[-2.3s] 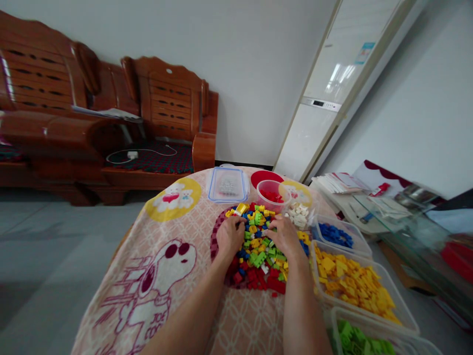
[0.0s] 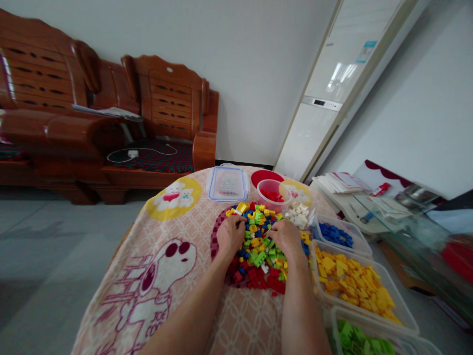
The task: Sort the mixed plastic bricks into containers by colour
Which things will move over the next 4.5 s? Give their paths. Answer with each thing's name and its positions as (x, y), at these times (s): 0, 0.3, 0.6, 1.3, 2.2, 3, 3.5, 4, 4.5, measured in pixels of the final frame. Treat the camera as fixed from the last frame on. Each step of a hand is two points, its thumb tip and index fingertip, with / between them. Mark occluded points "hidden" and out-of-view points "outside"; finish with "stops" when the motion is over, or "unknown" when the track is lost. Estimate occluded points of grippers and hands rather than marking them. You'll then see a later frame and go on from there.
white plastic brick: hidden hidden hidden hidden hidden hidden (275, 223) (288, 212) hidden
right hand: (270, 232)/(272, 236) (268, 232)/(272, 236) (268, 232)/(271, 235) (292, 214)/(294, 212) (280, 224)/(276, 227) (276, 232)/(275, 231) (278, 227)/(277, 229) (286, 216)/(286, 215) (284, 217)/(282, 219)

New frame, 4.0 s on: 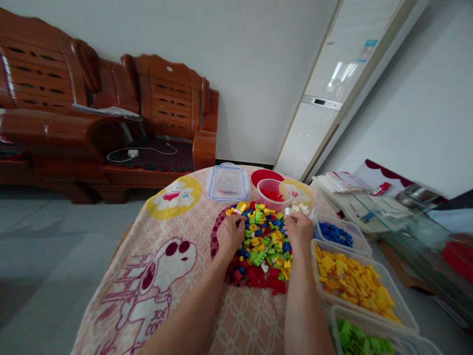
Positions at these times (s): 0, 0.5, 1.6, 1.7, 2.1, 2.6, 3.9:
white plastic brick: hidden hidden (269, 237) (269, 237) (268, 234) (290, 213) hidden
right hand: (286, 215)/(286, 214) (284, 216)/(282, 218) (273, 231)/(270, 235) (273, 237)/(268, 237) (270, 237)/(267, 237) (290, 214)/(290, 211) (269, 242)/(270, 241)

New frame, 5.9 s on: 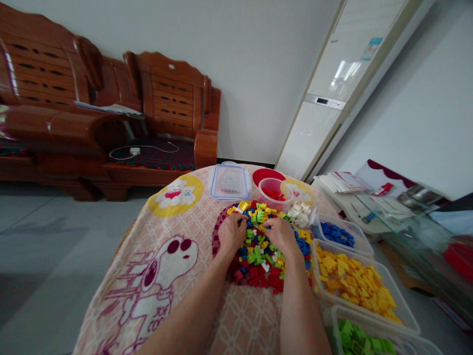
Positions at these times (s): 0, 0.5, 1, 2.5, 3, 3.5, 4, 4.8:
white plastic brick: hidden hidden hidden hidden hidden (260, 227) (258, 227) (297, 215)
right hand: (268, 232)/(262, 228) (258, 235)/(252, 232) (255, 237)/(253, 236) (263, 222)/(260, 225) (266, 229)/(262, 233) (262, 228)/(261, 231) (263, 231)/(262, 231) (299, 214)/(303, 209)

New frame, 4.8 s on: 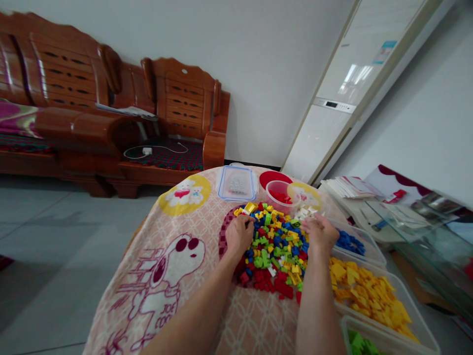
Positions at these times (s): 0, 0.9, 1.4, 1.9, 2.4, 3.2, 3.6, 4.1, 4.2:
white plastic brick: (272, 271) (272, 271) (279, 250) stops
flat white plastic brick: hidden hidden hidden hidden (249, 219) (243, 211) stops
left hand: (250, 223)/(254, 221) (273, 280)/(284, 246) (275, 234)/(282, 228) (239, 233)/(244, 228) (250, 220)/(247, 218) (243, 219)/(246, 216) stops
right hand: (307, 218)/(311, 213) (297, 214)/(295, 215) (289, 214)/(285, 214) (287, 218)/(284, 219) (280, 219)/(277, 220) (303, 214)/(305, 212) (299, 216)/(298, 216) (263, 231)/(265, 240) (266, 232)/(265, 238)

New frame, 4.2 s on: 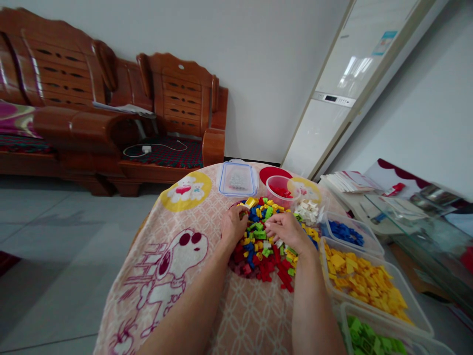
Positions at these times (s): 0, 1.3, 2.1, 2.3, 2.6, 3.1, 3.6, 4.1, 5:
white plastic brick: hidden (265, 238) (265, 238) (265, 238) (264, 240) (260, 242) (304, 208) hidden hidden
right hand: (266, 225)/(266, 231) (265, 236)/(264, 240) (273, 231)/(272, 235) (269, 240)/(266, 237) (268, 239)/(266, 238) (260, 239)/(265, 238) (306, 208)/(311, 208) (272, 233)/(277, 238) (277, 225)/(274, 227)

